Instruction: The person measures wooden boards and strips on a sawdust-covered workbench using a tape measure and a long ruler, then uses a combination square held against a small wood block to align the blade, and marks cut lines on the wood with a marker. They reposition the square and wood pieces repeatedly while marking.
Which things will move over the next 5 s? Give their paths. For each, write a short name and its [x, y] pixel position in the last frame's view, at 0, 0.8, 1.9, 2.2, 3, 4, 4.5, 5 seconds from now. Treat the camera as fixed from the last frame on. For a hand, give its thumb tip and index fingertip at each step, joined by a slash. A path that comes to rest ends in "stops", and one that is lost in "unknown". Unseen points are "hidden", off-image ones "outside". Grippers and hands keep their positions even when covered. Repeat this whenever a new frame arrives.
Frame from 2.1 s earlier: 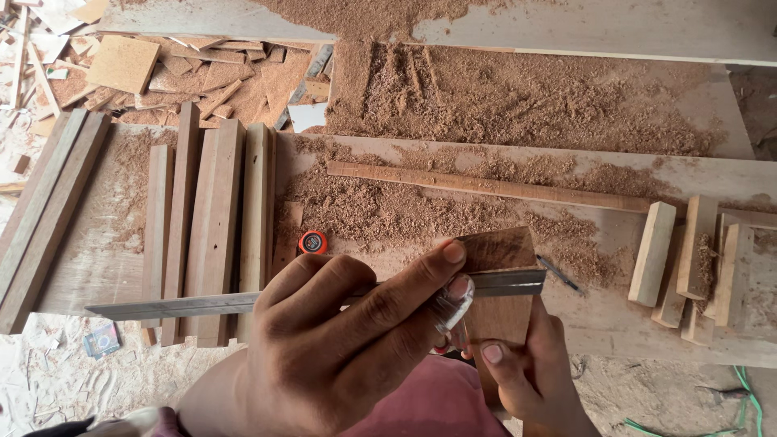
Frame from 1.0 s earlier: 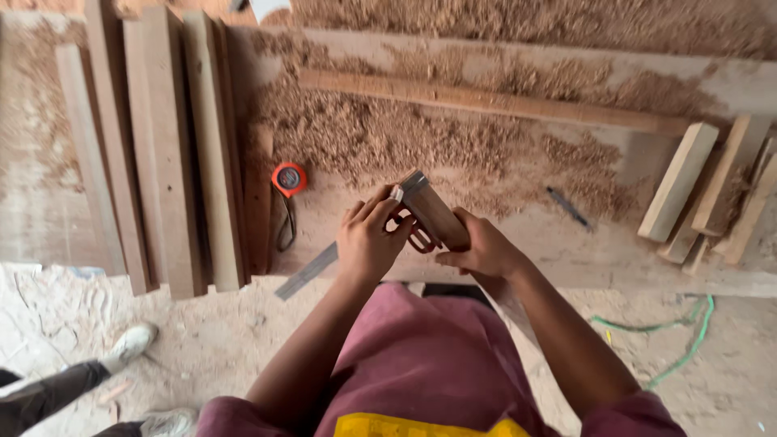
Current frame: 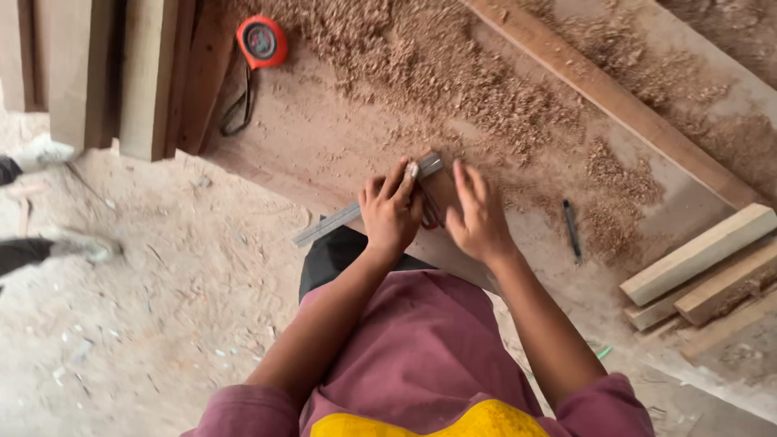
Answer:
combination square with red head: [388, 194] [392, 194] [395, 186] [394, 186] [398, 184] stops
left hand: [418, 192]/[416, 166] [414, 198]/[403, 162] [416, 186]/[410, 172] [416, 186]/[411, 176] [414, 186]/[408, 166] [415, 182]/[410, 166] [415, 178]/[405, 157] [413, 183]/[396, 167]
right hand: [448, 207]/[458, 160] [443, 178]/[448, 157] [438, 179]/[449, 166] [441, 181]/[448, 166] [436, 178]/[431, 158] [434, 175]/[452, 146] [434, 177]/[454, 161] [438, 176]/[430, 157]

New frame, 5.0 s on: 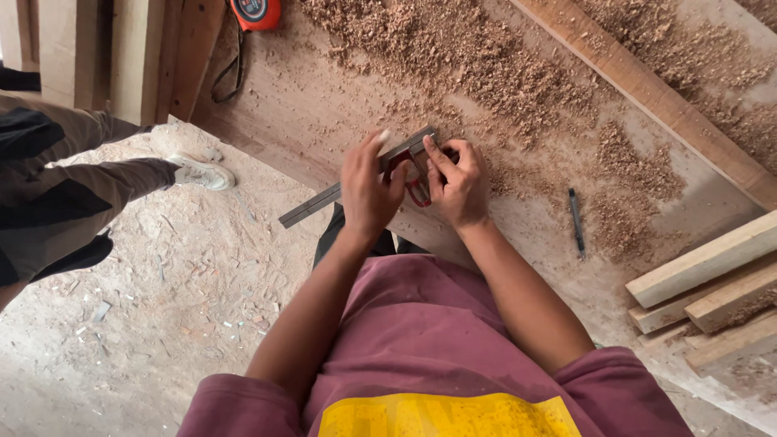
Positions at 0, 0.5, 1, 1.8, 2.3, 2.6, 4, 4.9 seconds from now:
combination square with red head: [386, 160] [386, 158] [384, 161] [384, 161] [381, 170] [409, 173] [484, 116] [495, 99]
left hand: [401, 164]/[380, 144] [386, 177]/[373, 186] [396, 176]/[373, 155] [408, 157]/[408, 120] [395, 167]/[391, 137] [417, 129]/[434, 122] [438, 139]/[434, 126] [438, 171]/[416, 129]
right hand: [432, 159]/[424, 137] [435, 160]/[429, 136] [434, 154]/[427, 132] [431, 159]/[427, 134] [434, 174]/[456, 139] [423, 153]/[434, 131] [445, 155]/[483, 122] [471, 127]/[498, 105]

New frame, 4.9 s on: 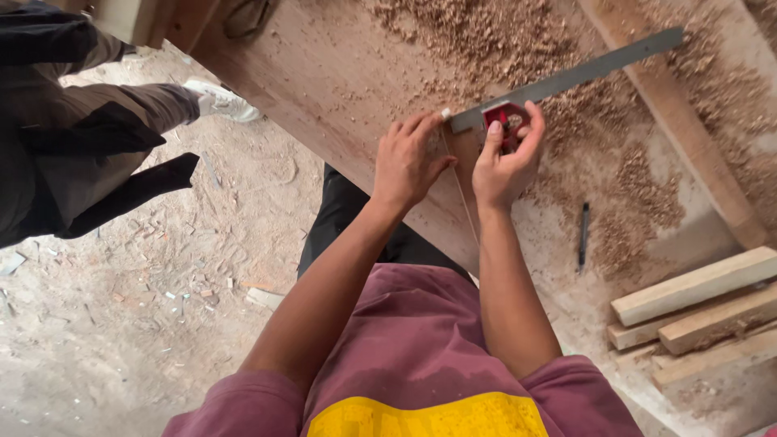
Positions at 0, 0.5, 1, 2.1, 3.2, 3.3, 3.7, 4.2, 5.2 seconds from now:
combination square with red head: [528, 97] [519, 105] [516, 102] [517, 102] [497, 112] [494, 112] [500, 106] [503, 100] [512, 99]
left hand: [453, 162]/[441, 113] [454, 165]/[445, 117] [452, 168]/[452, 143] [465, 169]/[463, 134] [458, 171]/[455, 141] stops
right hand: [496, 122]/[530, 104] [484, 130]/[517, 113] [486, 127]/[514, 108] [489, 127]/[517, 109] [498, 133]/[506, 110] stops

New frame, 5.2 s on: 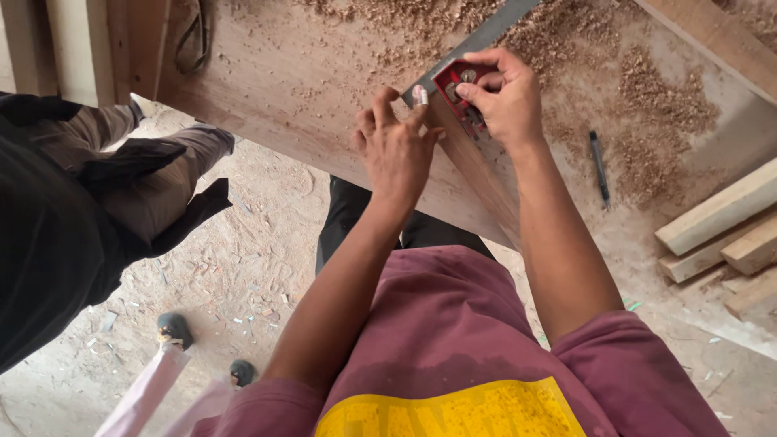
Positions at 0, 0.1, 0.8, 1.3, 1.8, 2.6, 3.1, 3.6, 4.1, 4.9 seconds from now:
combination square with red head: [477, 46] [476, 42] [480, 39] [480, 37] [483, 32] [490, 37] [477, 34] [477, 31] [481, 30] [473, 38]
left hand: [438, 140]/[424, 106] [438, 138]/[427, 106] [440, 136]/[425, 102] [439, 133]/[425, 100] [439, 129]/[419, 86] [444, 129]/[402, 65] [438, 128]/[413, 70] [437, 133]/[429, 107] [437, 137]/[429, 102] [436, 145]/[432, 109]

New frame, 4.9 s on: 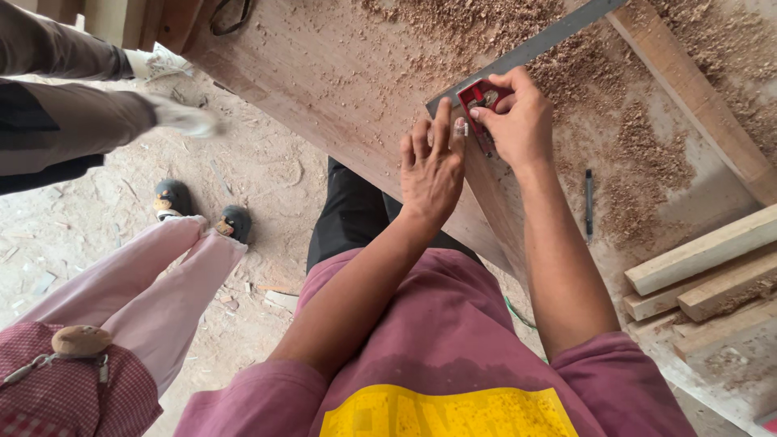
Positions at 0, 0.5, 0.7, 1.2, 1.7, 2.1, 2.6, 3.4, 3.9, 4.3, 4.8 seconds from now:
combination square with red head: [506, 66] [510, 64] [508, 65] [507, 64] [558, 54] [552, 61] stops
brown wooden strip: [492, 204] [492, 204] [492, 204] [492, 204] [495, 199] [465, 181] stops
orange tape measure: hidden hidden hidden hidden outside outside outside [441, 202] [395, 164] [390, 143] [366, 108]
left hand: [450, 157]/[454, 123] [461, 151]/[461, 117] [459, 151]/[460, 117] [457, 151]/[462, 114] [482, 199]/[499, 149] [435, 163]/[472, 154] outside [460, 218]/[436, 165] [421, 180]/[405, 160] [410, 153]/[404, 137] [385, 123]/[380, 99]
right hand: [473, 110]/[495, 81] [481, 102]/[497, 79] [475, 106]/[497, 79] [470, 110]/[496, 82] [517, 89]/[555, 44] [522, 256]/[564, 228] [522, 266]/[571, 256] [464, 232]/[464, 209] [577, 303]/[574, 299] [564, 280]/[559, 283] [571, 280]/[564, 283]

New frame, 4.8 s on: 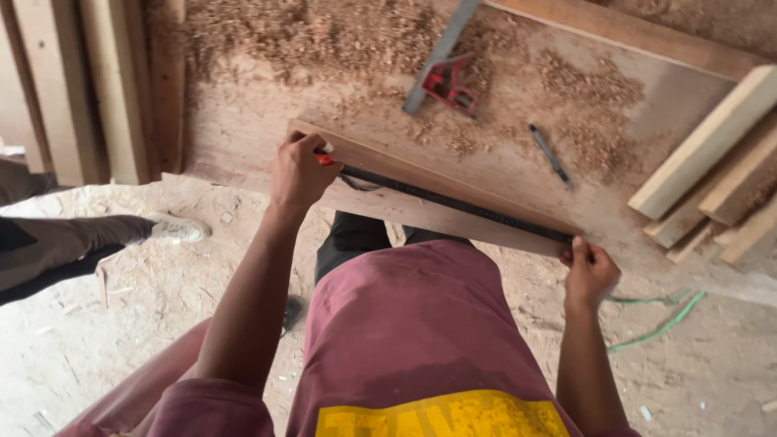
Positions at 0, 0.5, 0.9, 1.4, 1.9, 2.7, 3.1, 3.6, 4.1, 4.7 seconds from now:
orange tape measure: [321, 157] [294, 137] [282, 138] [286, 127] [288, 129] [291, 131] [291, 131] [283, 137] [287, 126] [292, 121]
left hand: [338, 161]/[325, 145] [315, 141]/[293, 118] [300, 139]/[280, 119] [299, 123]/[288, 118] [295, 129]/[292, 122] [293, 128]/[292, 130] [291, 124]/[289, 129] [296, 138]/[287, 129] [292, 119]/[282, 125] [297, 116]/[286, 119]

